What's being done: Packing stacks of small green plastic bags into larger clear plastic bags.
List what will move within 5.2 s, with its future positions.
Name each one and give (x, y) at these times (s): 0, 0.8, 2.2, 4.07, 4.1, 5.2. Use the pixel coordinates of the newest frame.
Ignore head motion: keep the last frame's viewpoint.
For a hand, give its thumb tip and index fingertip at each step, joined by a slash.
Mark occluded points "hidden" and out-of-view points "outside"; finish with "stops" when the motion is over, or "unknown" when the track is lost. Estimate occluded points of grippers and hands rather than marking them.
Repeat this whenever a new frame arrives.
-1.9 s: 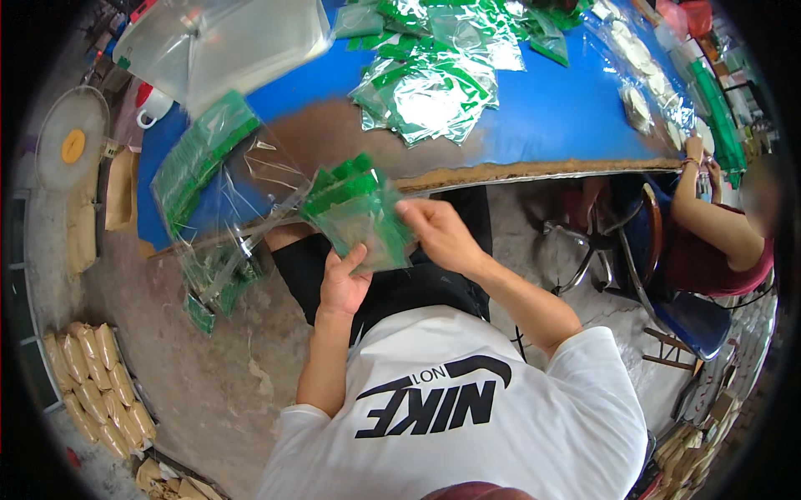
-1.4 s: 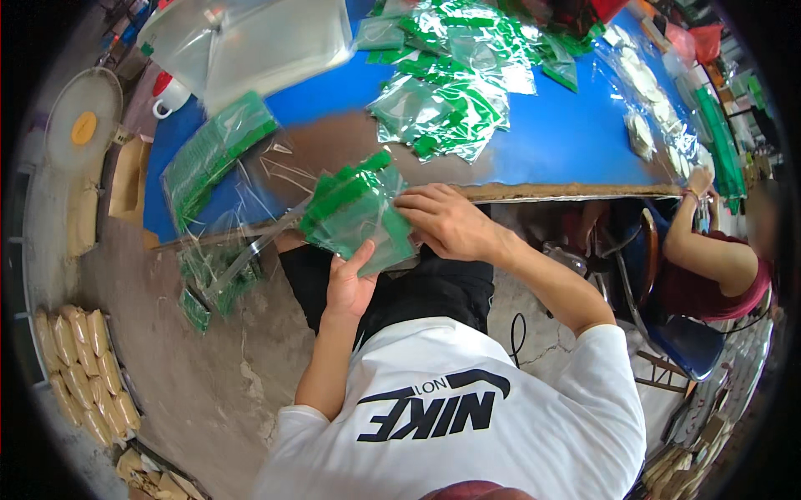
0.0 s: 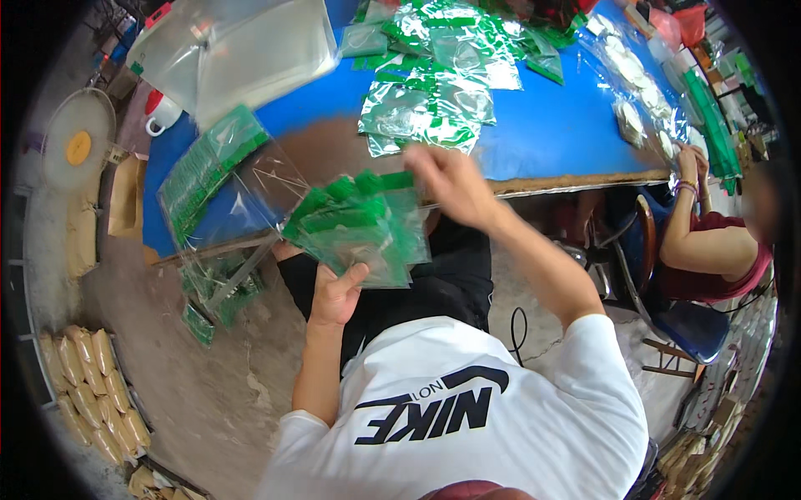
stack of small green plastic bags: (355, 230) (332, 240) (339, 231) (320, 251) (319, 250) (350, 238)
left hand: (366, 272)/(356, 232) (341, 271)/(339, 246) (346, 264)/(339, 237) (314, 284)/(328, 242) (310, 286)/(326, 241) (346, 275)/(355, 246)
right hand: (407, 156)/(405, 167) (415, 216)/(399, 187) (418, 147)/(426, 117) (375, 126)/(370, 132) (367, 146)/(363, 153) (431, 218)/(417, 181)

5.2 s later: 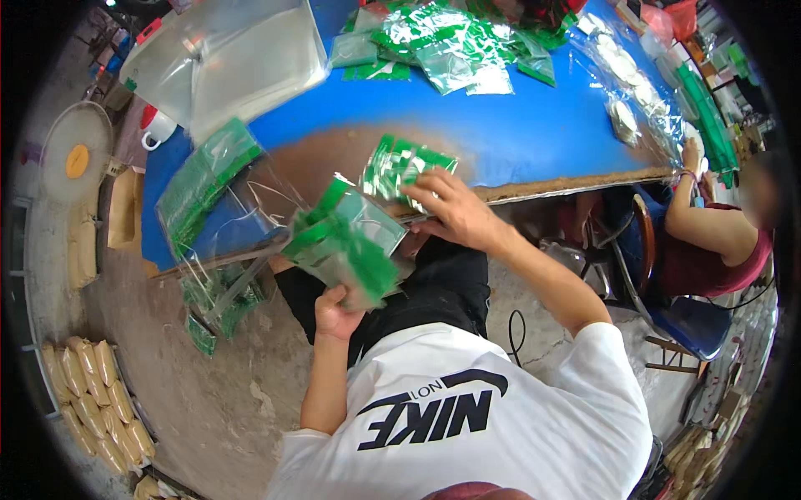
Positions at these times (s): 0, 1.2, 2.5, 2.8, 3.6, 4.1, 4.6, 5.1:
stack of small green plastic bags: (343, 247) (334, 241) (361, 229) (354, 249) (349, 230) (345, 227) (357, 235) (347, 228)
left hand: (340, 284)/(348, 255) (327, 277)/(331, 252) (352, 260)/(363, 233) (346, 299)/(345, 262) (348, 268)/(349, 242) (342, 269)/(346, 241) (350, 289)/(343, 245) (347, 280)/(350, 248)
right hand: (422, 225)/(405, 188) (410, 92)/(425, 65) (454, 158)/(465, 126) (441, 219)/(445, 177) (412, 208)/(404, 176) (399, 181)/(390, 147) (392, 203)/(385, 203) (398, 207)/(384, 196)

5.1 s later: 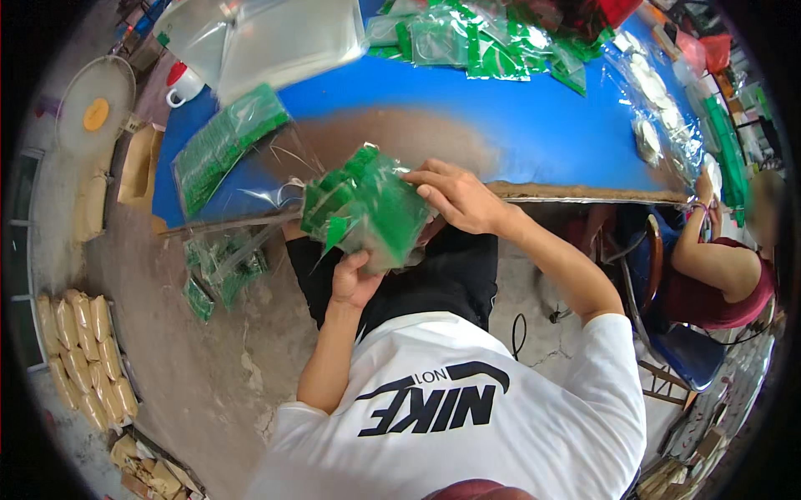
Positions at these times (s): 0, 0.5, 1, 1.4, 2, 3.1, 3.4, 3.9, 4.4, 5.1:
stack of small green plastic bags: (368, 209) (367, 196) (382, 124) (380, 136) (387, 125) (413, 224) (417, 227) (428, 146) (441, 120) (369, 160)
large clear bag of green packets: (243, 164) (243, 164) (243, 164) (243, 164) (243, 164) (243, 164) (243, 164) (243, 164) (247, 170) (290, 151)
left hand: (360, 260)/(367, 229) (398, 242)/(384, 202) (391, 176)/(363, 115) (383, 148)/(333, 85) (400, 157)/(369, 100) (402, 272)/(407, 197) (363, 246)/(384, 178) (266, 222)/(241, 186) (240, 220)/(236, 206) (311, 158)/(312, 157)
right hand: (422, 194)/(409, 182) (409, 222)/(404, 131) (399, 167)/(415, 101) (394, 168)/(408, 95) (399, 168)/(412, 101) (419, 233)/(382, 259) (434, 244)/(447, 176) (433, 170)/(485, 102) (440, 141)/(491, 95) (375, 148)/(369, 136)

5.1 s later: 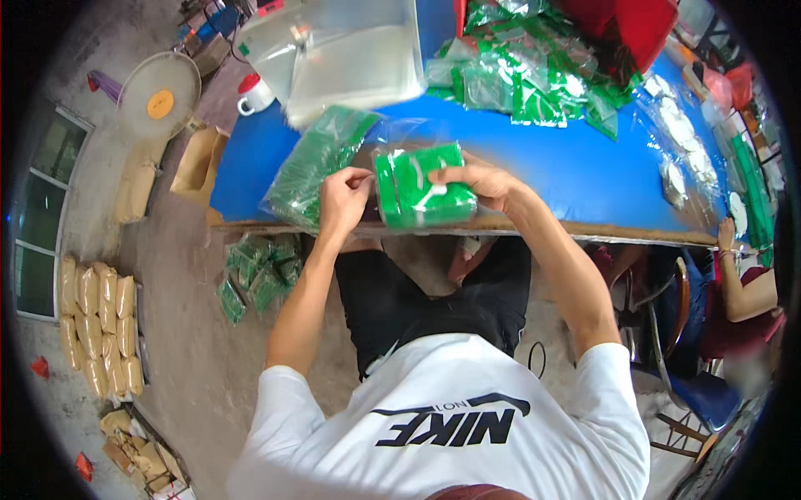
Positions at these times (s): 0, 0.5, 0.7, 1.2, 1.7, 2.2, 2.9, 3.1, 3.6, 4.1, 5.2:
stack of small green plastic bags: (423, 186) (419, 157) (425, 162) (370, 145) (377, 156) (380, 154) (391, 145) (384, 144) (409, 144) (421, 136) (338, 138)
large clear bag of green packets: (350, 169) (345, 169) (341, 172) (358, 175) (390, 175) (399, 176) (403, 188) (395, 189) (407, 201) (413, 184) (319, 171)
left hand: (370, 178)/(371, 177) (386, 162)/(382, 160) (390, 158)/(384, 156) (431, 151)/(423, 148) (309, 136)/(326, 131) (313, 135)/(327, 126) (352, 183)/(333, 141) (363, 176)/(348, 124) (370, 176)/(369, 131) (410, 204)/(411, 159) (304, 183)/(316, 153)
right hand: (431, 175)/(424, 165) (412, 152)/(431, 139) (409, 166)/(439, 133) (392, 151)/(374, 142) (381, 137)/(413, 140) (389, 169)/(422, 151) (424, 170)/(436, 163) (420, 129)/(422, 131) (429, 177)/(427, 180) (468, 282)/(442, 283) (482, 149)/(487, 111)

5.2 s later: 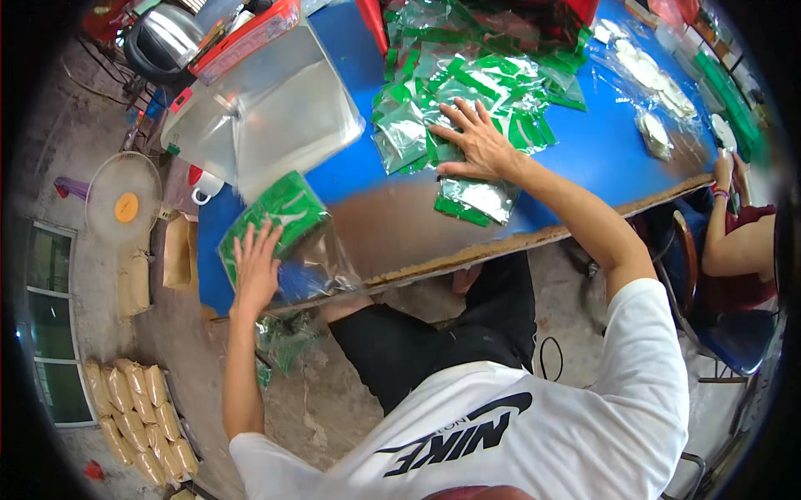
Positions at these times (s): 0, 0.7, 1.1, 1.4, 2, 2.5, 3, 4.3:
stack of small green plastic bags: hidden (441, 242) (420, 273) (411, 264) (409, 268) (389, 285) (387, 281) (381, 280)
left hand: (275, 260)/(276, 228) (424, 279)/(444, 280) (438, 299)/(437, 285) (427, 279)/(430, 269) (416, 292)/(416, 276) (401, 312)/(401, 291) (398, 306)/(396, 285) (395, 305)/(386, 283)
right hand: (439, 168)/(433, 124) (460, 304)/(449, 255) (454, 238)/(443, 211) (458, 232)/(454, 215) (445, 252)/(448, 229) (458, 272)/(441, 243) (388, 169)/(395, 143) (426, 216)/(415, 180)

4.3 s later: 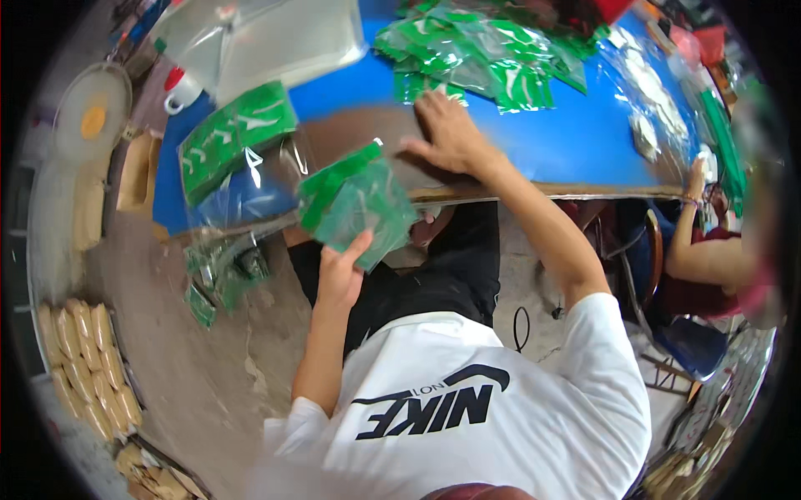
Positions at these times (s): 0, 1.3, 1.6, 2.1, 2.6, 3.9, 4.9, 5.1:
stack of small green plastic bags: (357, 205) (377, 207) (390, 183) (384, 201) (389, 197) (401, 145) (458, 203) (463, 211)
left hand: (368, 234)/(361, 210) (379, 230)/(376, 209) (386, 213)/(388, 199) (393, 219)/(384, 200) (397, 217)/(391, 202) (402, 154)/(398, 133) (452, 226)/(448, 200) (453, 239)/(448, 214)
right hand: (416, 147)/(413, 110) (458, 88)/(472, 79) (421, 172)/(440, 129) (504, 111)/(523, 95) (444, 193)/(455, 189) (407, 167)/(412, 117) (439, 135)/(468, 141) (427, 141)/(461, 162)

